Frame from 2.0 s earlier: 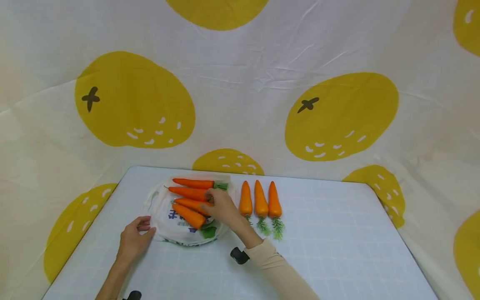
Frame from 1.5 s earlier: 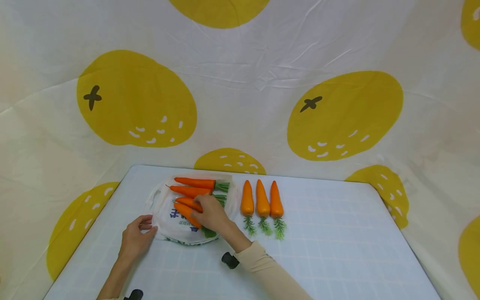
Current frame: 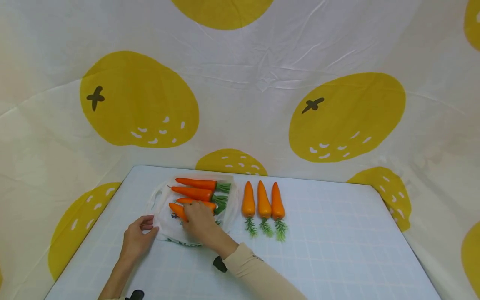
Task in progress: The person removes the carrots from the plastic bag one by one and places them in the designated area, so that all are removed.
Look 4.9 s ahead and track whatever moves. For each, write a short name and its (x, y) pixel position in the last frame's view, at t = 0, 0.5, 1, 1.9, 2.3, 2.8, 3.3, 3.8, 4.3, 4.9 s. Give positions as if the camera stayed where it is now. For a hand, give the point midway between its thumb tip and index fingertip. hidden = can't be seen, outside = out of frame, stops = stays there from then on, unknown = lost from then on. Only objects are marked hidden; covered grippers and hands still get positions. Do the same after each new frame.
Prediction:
short carrot with dark pointed leaves: (181, 212) (185, 202) (196, 194) (231, 184) (247, 183) (266, 183) (281, 186) (291, 194) (294, 201) (293, 203)
right hand: (182, 220) (182, 208) (192, 195) (227, 183) (245, 181) (265, 181) (281, 185) (292, 192) (295, 199) (294, 202)

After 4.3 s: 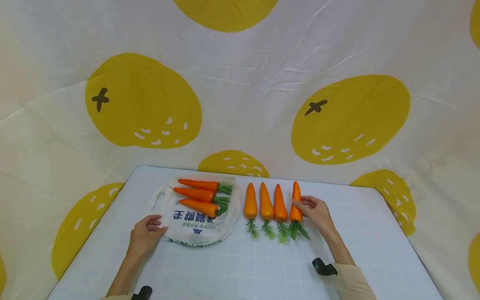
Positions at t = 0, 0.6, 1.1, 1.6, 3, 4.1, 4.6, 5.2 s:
right hand: (297, 201) (296, 204) (295, 204) (298, 202) (257, 185) (207, 196) (193, 205) (191, 209)

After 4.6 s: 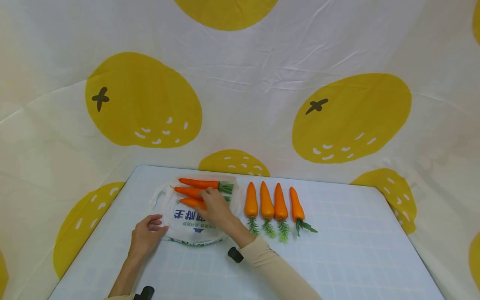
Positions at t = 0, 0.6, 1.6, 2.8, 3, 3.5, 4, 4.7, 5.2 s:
orange carrot with broad green leaves: (197, 204) (195, 205) (189, 203) (209, 179) (214, 178) (232, 175) (252, 176) (278, 180) (299, 183)
right hand: (194, 204) (191, 208) (187, 206) (203, 180) (209, 177) (228, 172) (251, 174) (280, 177) (302, 180)

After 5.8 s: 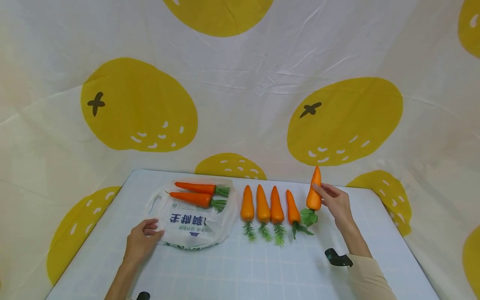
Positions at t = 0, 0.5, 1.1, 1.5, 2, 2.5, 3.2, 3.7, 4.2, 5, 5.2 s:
orange carrot with broad green leaves: (315, 189) (320, 198) (313, 206) (308, 209) stops
right hand: (319, 185) (324, 195) (315, 204) (309, 207) (307, 207) (310, 208) (310, 204) (302, 193) (285, 187) (253, 183) (243, 184)

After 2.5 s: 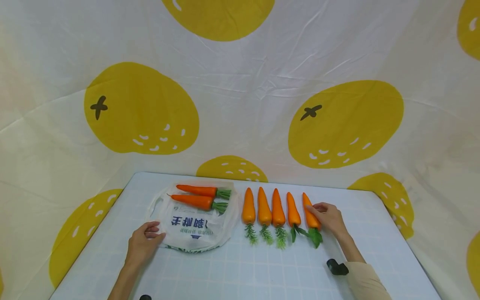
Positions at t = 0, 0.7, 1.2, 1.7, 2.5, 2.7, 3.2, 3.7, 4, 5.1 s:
right hand: (311, 210) (311, 206) (303, 195) (286, 189) (254, 185) (244, 186) (224, 190) (208, 195) (200, 196) (190, 202)

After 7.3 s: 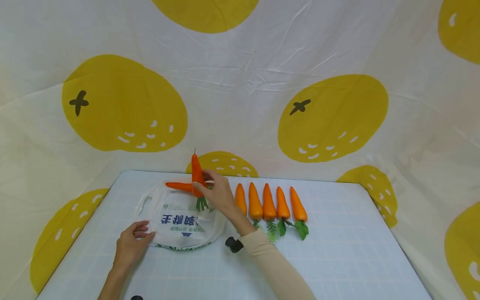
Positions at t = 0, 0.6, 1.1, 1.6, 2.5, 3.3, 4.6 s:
red-orange carrot with thin root tip: (197, 176) (218, 172) (234, 175) (251, 179) (278, 190) (308, 192) (318, 201)
right hand: (193, 178) (215, 173) (233, 176) (250, 180) (280, 191) (312, 190) (322, 200)

